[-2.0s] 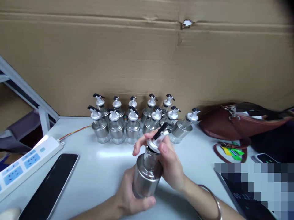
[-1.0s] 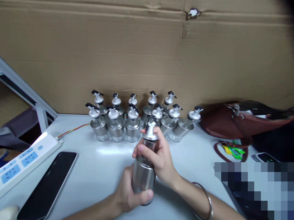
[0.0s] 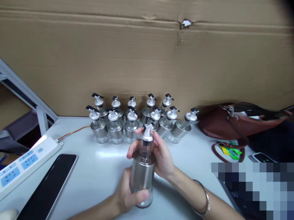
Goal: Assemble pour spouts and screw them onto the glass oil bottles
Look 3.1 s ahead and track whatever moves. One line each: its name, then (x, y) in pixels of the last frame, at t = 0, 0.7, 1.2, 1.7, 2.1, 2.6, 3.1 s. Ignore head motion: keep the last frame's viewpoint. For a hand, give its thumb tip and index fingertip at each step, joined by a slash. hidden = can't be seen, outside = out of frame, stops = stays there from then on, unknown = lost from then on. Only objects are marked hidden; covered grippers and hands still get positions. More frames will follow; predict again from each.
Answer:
steel-sleeved glass oil bottle with spout: (143, 172) (143, 172) (147, 178) (147, 178) (146, 180) (193, 149) (186, 132)
left hand: (150, 193)/(148, 185) (150, 190)/(145, 183) (151, 200)/(147, 190) (151, 198)/(146, 184) (148, 206)/(152, 192) (148, 176)/(154, 170) (151, 179)/(154, 173)
right hand: (152, 129)/(137, 134) (154, 131)/(143, 136) (155, 137)/(152, 120) (156, 137)/(158, 126) (156, 149)/(150, 128) (190, 144)/(200, 128) (184, 122)/(200, 114)

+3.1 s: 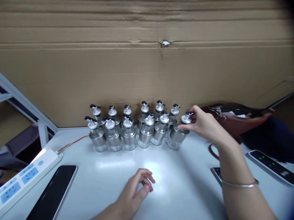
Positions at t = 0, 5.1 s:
steel-sleeved glass oil bottle with spout: (178, 134) (205, 201)
steel-sleeved glass oil bottle: (98, 139) (95, 161)
silver pour spout: (92, 123) (86, 137)
left hand: (148, 184)/(152, 178) (92, 130)/(93, 125)

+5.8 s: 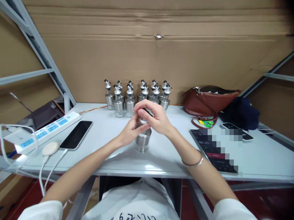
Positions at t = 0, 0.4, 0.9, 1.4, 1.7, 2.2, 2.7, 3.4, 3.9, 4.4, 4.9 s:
steel-sleeved glass oil bottle: (143, 137) (142, 140) (140, 142) (141, 140) (142, 140) (109, 116) (109, 107) stops
silver pour spout: (145, 114) (144, 118) (144, 119) (145, 115) (148, 113) (153, 110) (148, 113) (138, 122) (143, 132) (143, 131) (141, 129)
left hand: (150, 126)/(147, 116) (144, 125)/(147, 117) (144, 126)/(146, 116) (144, 124)/(145, 114) (144, 125)/(147, 116) (107, 96)/(109, 97) (107, 91)/(106, 91) (142, 125)/(142, 125) (151, 136)/(143, 139) (149, 135)/(143, 139) (144, 136)/(138, 134)
right hand: (140, 112)/(137, 114) (144, 122)/(136, 121) (147, 126)/(136, 118) (150, 112)/(144, 109) (150, 102)/(142, 109) (153, 107)/(149, 108) (149, 105)/(144, 111) (138, 121)/(135, 117) (144, 131)/(140, 128) (147, 125)/(139, 128) (148, 115)/(147, 117)

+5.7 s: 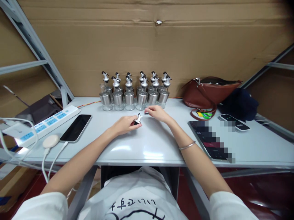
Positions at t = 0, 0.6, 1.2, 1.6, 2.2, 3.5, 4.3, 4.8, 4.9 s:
silver pour spout: (138, 120) (138, 119) (133, 114) (135, 116) (136, 116) (130, 113) (138, 107) (137, 107) (135, 108)
small black spout cap: hidden hidden (146, 116) (152, 122) hidden hidden (151, 122) stops
round black spout stopper: hidden hidden hidden hidden hidden (127, 114) (122, 107) (123, 113) (123, 113)
left hand: (140, 125)/(136, 125) (138, 123)/(137, 120) (135, 118)/(133, 114) (137, 120)/(135, 116) (137, 119)/(137, 115) (129, 105)/(124, 117) (122, 108)/(122, 107) (122, 113)/(124, 110) (122, 113)/(124, 112)
right hand: (145, 110)/(145, 115) (139, 114)/(145, 119) (145, 117)/(146, 118) (152, 122)/(152, 124) (137, 114)/(142, 119) (131, 115)/(133, 115) (140, 106)/(141, 111) (139, 108)/(139, 110) (138, 109)/(137, 111)

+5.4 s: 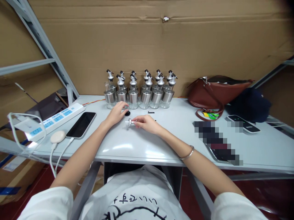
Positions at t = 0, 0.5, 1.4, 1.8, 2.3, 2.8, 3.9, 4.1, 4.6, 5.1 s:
steel-sleeved glass oil bottle: (122, 96) (122, 96) (122, 96) (122, 96) (122, 96) (122, 96) (121, 93) (122, 88) (142, 93) (151, 111)
silver pour spout with black lever: (120, 81) (120, 81) (120, 81) (120, 81) (120, 81) (120, 81) (121, 80) (123, 68) (142, 82) (152, 97)
left hand: (128, 110)/(129, 108) (133, 122)/(132, 121) (130, 115)/(128, 117) (130, 113)/(128, 116) (115, 98)/(119, 98) (124, 89)/(116, 78) (125, 81)/(120, 77) (127, 74)/(123, 67) (145, 84)/(147, 80) (159, 107)/(150, 96)
right hand: (134, 123)/(131, 123) (136, 123)/(131, 126) (136, 116)/(133, 111) (140, 111)/(138, 108) (139, 112)/(137, 108) (138, 113)/(136, 109) (126, 78)/(123, 75) (129, 74)/(125, 67) (141, 78)/(135, 81) unknown

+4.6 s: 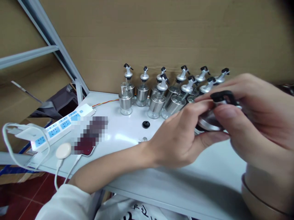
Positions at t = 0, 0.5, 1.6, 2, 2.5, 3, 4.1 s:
steel-sleeved glass oil bottle: (198, 128) (200, 153) (181, 175) (183, 176) (182, 175) (181, 183) (145, 104)
silver pour spout with black lever: (216, 114) (220, 141) (214, 175) (218, 177) (218, 169) (245, 162) (271, 100)
left hand: (234, 128)/(221, 105) (244, 172)/(214, 133) (205, 200)/(203, 186) (198, 202)/(198, 185) (213, 189)/(223, 186) (263, 186)/(236, 190) (153, 78)/(152, 87)

